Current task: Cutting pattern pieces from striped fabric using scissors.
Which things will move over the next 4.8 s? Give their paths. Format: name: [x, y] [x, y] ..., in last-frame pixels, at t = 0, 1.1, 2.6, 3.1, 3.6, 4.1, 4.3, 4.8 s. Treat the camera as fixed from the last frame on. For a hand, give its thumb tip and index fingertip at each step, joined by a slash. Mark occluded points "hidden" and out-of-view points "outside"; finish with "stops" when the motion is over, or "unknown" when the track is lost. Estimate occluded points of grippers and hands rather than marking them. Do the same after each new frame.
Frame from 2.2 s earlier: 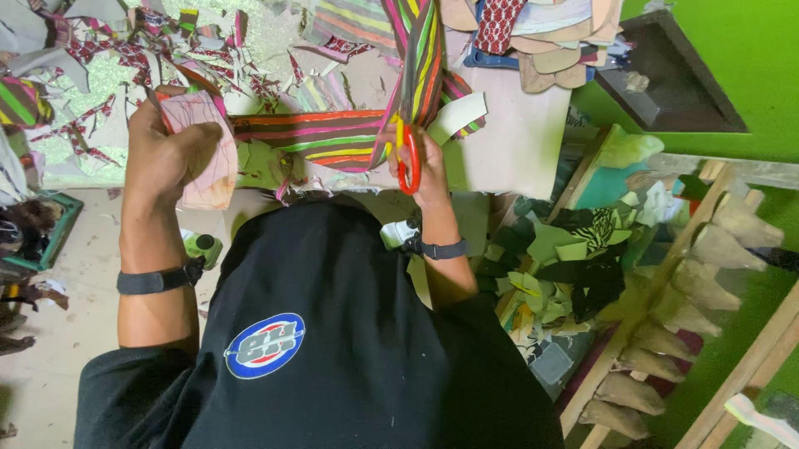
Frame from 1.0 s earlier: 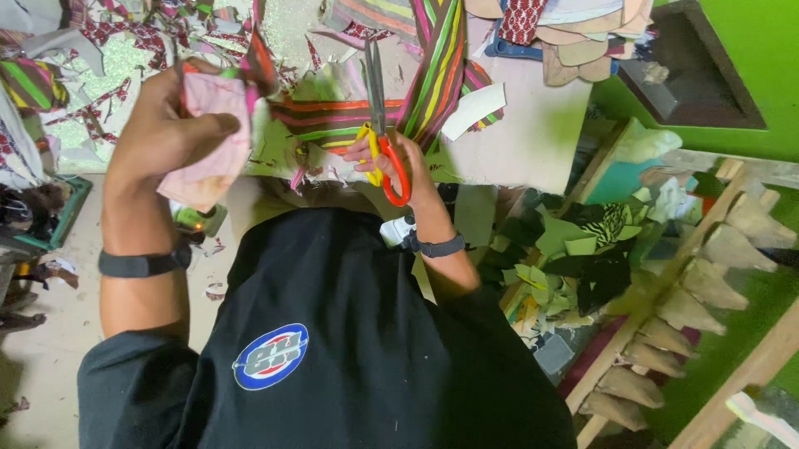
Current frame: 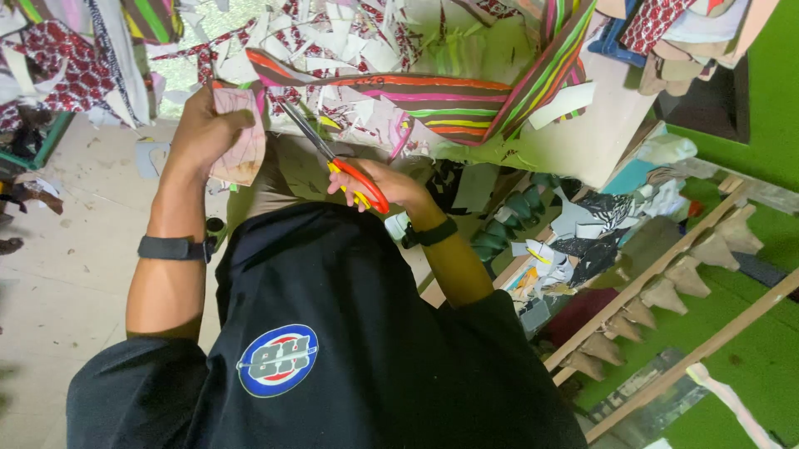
scissors with red and yellow handles: [336, 163] [308, 155] [304, 152] stops
pink pattern template: [240, 135] [252, 136] [249, 138] [250, 139] [251, 141] stops
left hand: [249, 116]/[245, 94] [260, 115]/[262, 96] [260, 118]/[260, 100] [260, 120]/[261, 101] [260, 123]/[262, 102] [262, 124]/[263, 103] [263, 125]/[265, 113] [263, 129]/[266, 119]
right hand: [336, 176]/[330, 176] [315, 182]/[307, 171] [317, 179]/[303, 172] [310, 179]/[310, 173] stops

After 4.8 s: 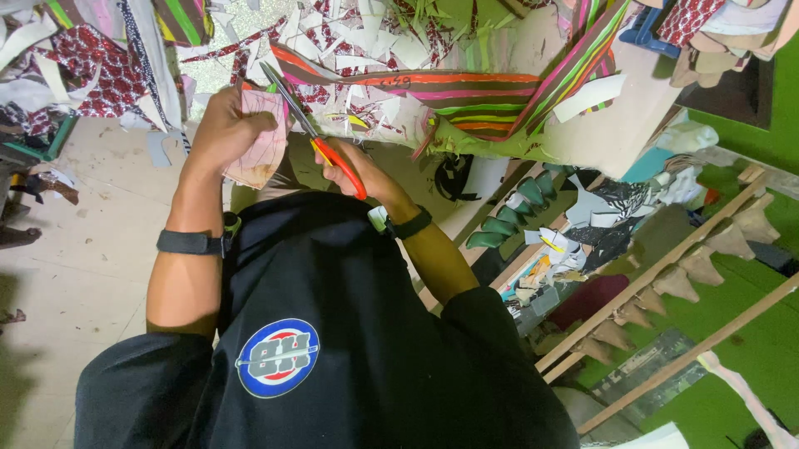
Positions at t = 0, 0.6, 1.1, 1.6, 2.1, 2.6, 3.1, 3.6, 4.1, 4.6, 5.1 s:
scissors with red and yellow handles: [316, 140] [321, 131] [362, 95] [348, 107] [356, 135] [371, 132] [390, 161] [393, 186] [377, 202] [367, 182] [361, 172]
pink pattern template: [261, 137] [261, 137] [281, 155] [245, 154] [232, 159] [298, 149] [290, 177] [272, 179] [259, 176] [219, 149] [227, 102]
small striped fabric piece: [275, 91] [280, 91] [291, 101] [253, 112] [226, 115] [220, 151] [224, 154] [240, 148] [228, 140] [205, 102] [236, 57]
left hand: [271, 120]/[273, 109] [274, 121]/[278, 106] [307, 147]/[312, 121] [226, 152]/[244, 131] [130, 131]/[169, 129] [128, 94]/[195, 128] [207, 155]/[199, 132] [151, 130]/[122, 118] [131, 113]/[113, 38] [91, 173]/[127, 86] [231, 126]/[210, 73]
right hand: [322, 171]/[320, 163] [324, 166]/[322, 150] [328, 126]/[345, 107] [309, 140]/[333, 116] [307, 158]/[328, 126] [332, 167]/[336, 119] [340, 194]/[354, 153] [333, 192]/[362, 166] [317, 195]/[348, 188] [300, 170]/[332, 173] [296, 156]/[331, 162]

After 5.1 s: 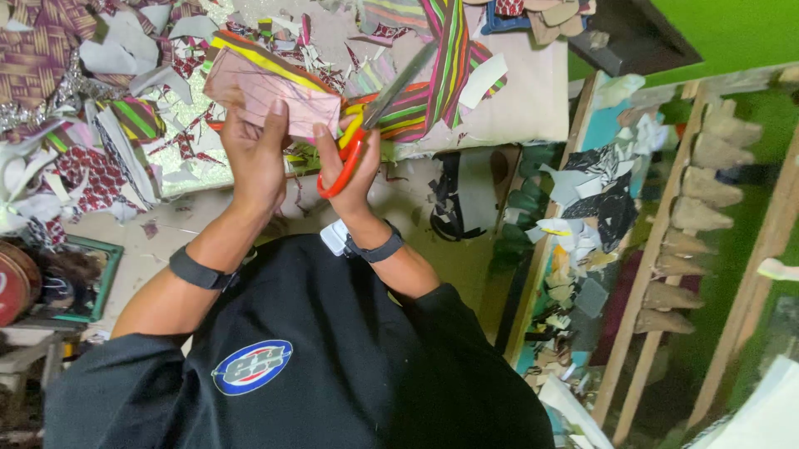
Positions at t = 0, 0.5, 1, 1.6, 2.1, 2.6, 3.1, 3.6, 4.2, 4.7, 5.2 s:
scissors with red and yellow handles: [363, 127] [462, 92] [520, 63] [538, 36] [518, 69] [492, 117] [478, 110] stops
pink pattern template: [273, 96] [385, 99] [463, 59] [476, 41] [453, 15] outside [421, 2] [432, 11] [429, 18] [431, 20] [434, 23]
small striped fabric piece: [275, 65] [400, 73] [481, 45] [497, 44] [475, 16] outside [447, 6] [455, 11] [455, 20] stops
left hand: [280, 104]/[262, 77] [390, 99]/[392, 85] [474, 86]/[468, 64] [489, 60]/[482, 32] [464, 35]/[454, 1] [450, 14]/outside [435, 24]/outside [443, 29]/outside [441, 35]/outside [443, 36]/outside [447, 39]/outside
right hand: [319, 129]/[342, 128] [420, 125]/[431, 114] [484, 88]/[497, 83] [509, 64]/[519, 54] [511, 92]/[511, 92] [493, 145]/[493, 126] [479, 135]/[480, 113] [476, 131]/[473, 117] [503, 124]/[473, 128] [503, 130]/[480, 131] [507, 142]/[473, 131]

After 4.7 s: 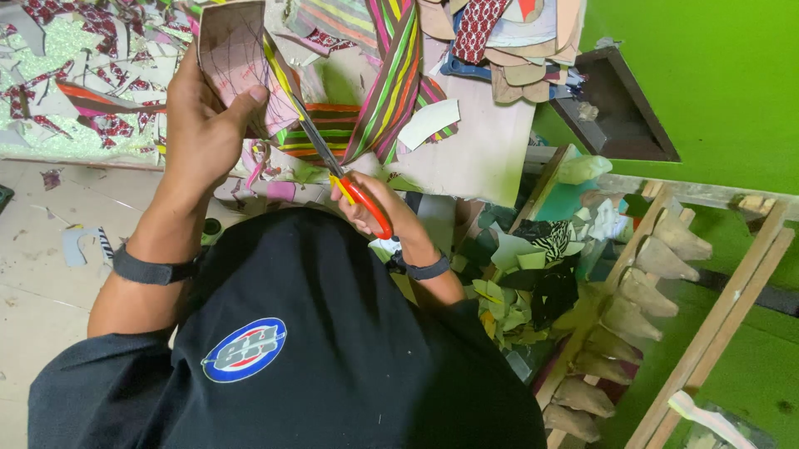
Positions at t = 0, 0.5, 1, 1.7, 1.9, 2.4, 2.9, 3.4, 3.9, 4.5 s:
pink pattern template: [241, 67] [245, 72] [240, 73] [251, 83] [251, 85] [252, 90] [251, 88] [253, 90] stops
small striped fabric piece: [280, 72] [284, 79] [279, 79] [287, 81] [288, 82] [290, 84] [291, 82] [290, 81] [296, 86] [296, 88]
left hand: [262, 89]/[239, 32] [268, 93]/[244, 38] [261, 94]/[240, 38] [271, 105]/[254, 55] [273, 105]/[253, 50] [275, 108]/[257, 60] [277, 109]/[256, 59] [277, 109]/[258, 59] [279, 113]/[261, 65] [282, 119]/[265, 70]
right hand: [351, 209]/[338, 199] [354, 224]/[333, 196] [345, 223]/[335, 200] [341, 224]/[330, 196] [345, 226]/[333, 200] [353, 234]/[330, 196] [342, 229]/[329, 195] [352, 234]/[330, 190] stops

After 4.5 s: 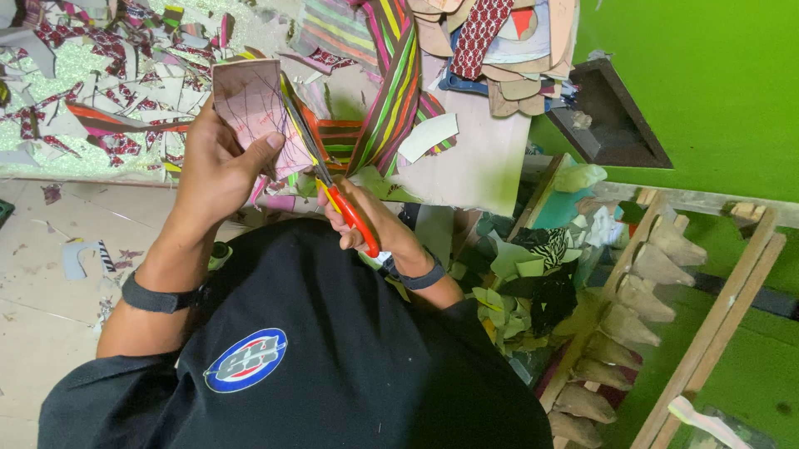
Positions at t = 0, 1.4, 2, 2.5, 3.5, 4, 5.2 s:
scissors with red and yellow handles: [326, 182] [317, 182] [318, 184] [317, 184] [314, 179] [312, 181] [364, 154]
pink pattern template: [256, 114] [238, 106] [237, 108] [238, 113] [223, 102] [221, 113] [74, 110]
small striped fabric piece: [293, 107] [275, 103] [275, 105] [276, 109] [259, 87] [254, 98] [153, 123]
left hand: [280, 137]/[263, 91] [262, 133]/[244, 88] [261, 134]/[243, 84] [262, 136]/[243, 85] [251, 129]/[235, 96] [253, 135]/[240, 109] [121, 140]/[96, 110]
right hand: [344, 249]/[323, 203] [332, 248]/[313, 200] [340, 246]/[311, 201] [337, 247]/[314, 204] [311, 211]/[310, 194] [350, 212]/[307, 200] [361, 180]/[342, 138]

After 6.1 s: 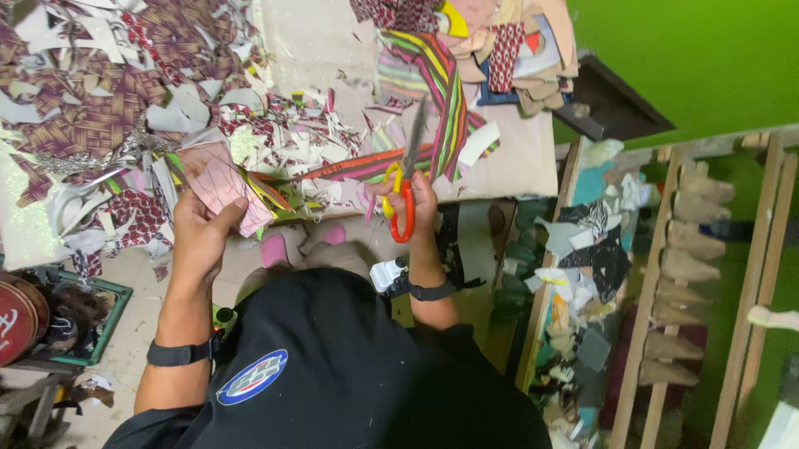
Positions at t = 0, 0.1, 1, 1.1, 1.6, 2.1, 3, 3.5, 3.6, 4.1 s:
scissors with red and yellow handles: [406, 180] [414, 177] [457, 174] [456, 168] [413, 185] [386, 183] [376, 179] stops
pink pattern template: [222, 186] [219, 187] [277, 137] [293, 128] [299, 98] [304, 114] [316, 122] [310, 121] [310, 120] [321, 121]
small striped fabric piece: [265, 193] [259, 194] [314, 143] [327, 129] [331, 93] [323, 96] [335, 105] [329, 105] [330, 104] [340, 108]
left hand: [242, 201]/[230, 175] [239, 203]/[227, 177] [295, 158]/[282, 128] [315, 148]/[298, 108] [319, 116]/[296, 82] [320, 126]/[300, 96] [334, 137]/[312, 97] [331, 139]/[307, 102] [330, 137]/[308, 100] [339, 137]/[317, 97]
right hand: [390, 193]/[394, 178] [402, 191]/[400, 173] [447, 195]/[438, 181] [447, 187]/[433, 173] [424, 223]/[405, 198] [393, 208]/[384, 193] [384, 187]/[378, 189] [375, 202]/[378, 184] [376, 199]/[381, 183] [380, 199]/[372, 185]

